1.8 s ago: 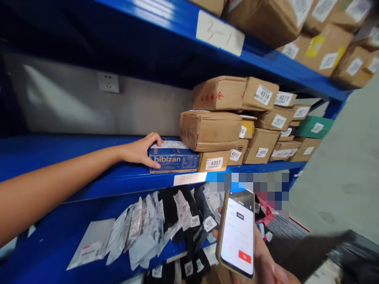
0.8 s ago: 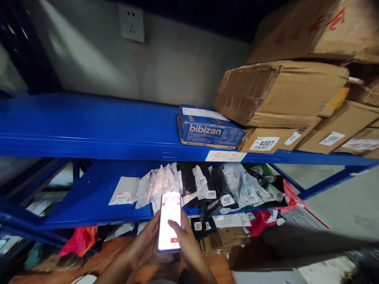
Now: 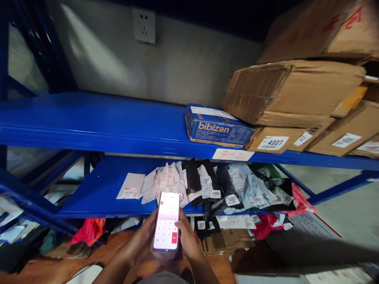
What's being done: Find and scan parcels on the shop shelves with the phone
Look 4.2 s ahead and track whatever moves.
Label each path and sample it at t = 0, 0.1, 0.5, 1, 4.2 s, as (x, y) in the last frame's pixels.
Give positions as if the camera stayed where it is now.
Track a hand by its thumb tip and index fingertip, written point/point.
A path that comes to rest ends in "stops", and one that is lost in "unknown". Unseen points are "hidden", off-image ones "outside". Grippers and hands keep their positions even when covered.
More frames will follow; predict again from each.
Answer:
left hand: (157, 210)/(174, 211) (157, 211)/(173, 211) (160, 212)/(176, 214) (163, 212)/(174, 212) (175, 189)/(173, 190)

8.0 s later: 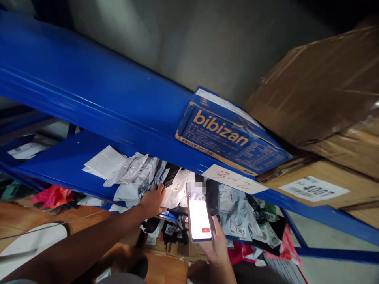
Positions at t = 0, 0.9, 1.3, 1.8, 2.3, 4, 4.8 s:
smartphone: (199, 213) (191, 216) (176, 197) (174, 197) (175, 197) (174, 202) (175, 202)
black plastic parcel: (170, 174) (168, 169) (166, 166) (166, 166) (166, 165) (164, 167) (163, 167)
left hand: (165, 207)/(165, 194) (161, 200)/(162, 184) (159, 201)/(160, 181) (158, 201)/(160, 180) (158, 201)/(159, 180) (154, 201)/(156, 181) (151, 190)/(158, 182)
right hand: (212, 214)/(195, 210) (202, 211)/(184, 212) (185, 189)/(175, 190) (184, 188)/(173, 189) (184, 188)/(174, 189) (183, 194)/(175, 192) (187, 195)/(174, 194)

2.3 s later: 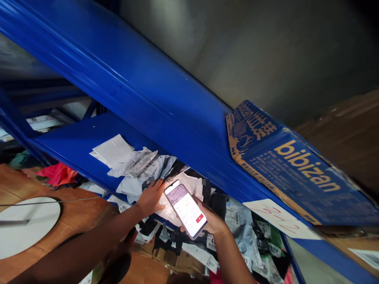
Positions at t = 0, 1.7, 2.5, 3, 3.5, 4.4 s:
smartphone: (185, 208) (183, 213) (185, 214) (194, 228) (189, 220) (183, 208)
left hand: (162, 204)/(167, 183) (157, 204)/(164, 183) (157, 191)/(165, 184) (158, 199)/(164, 185) (154, 192)/(164, 183) (154, 190)/(163, 182)
right hand: (198, 202)/(184, 198) (195, 207)/(184, 201) (201, 210)/(183, 204) (209, 221)/(184, 220) unknown

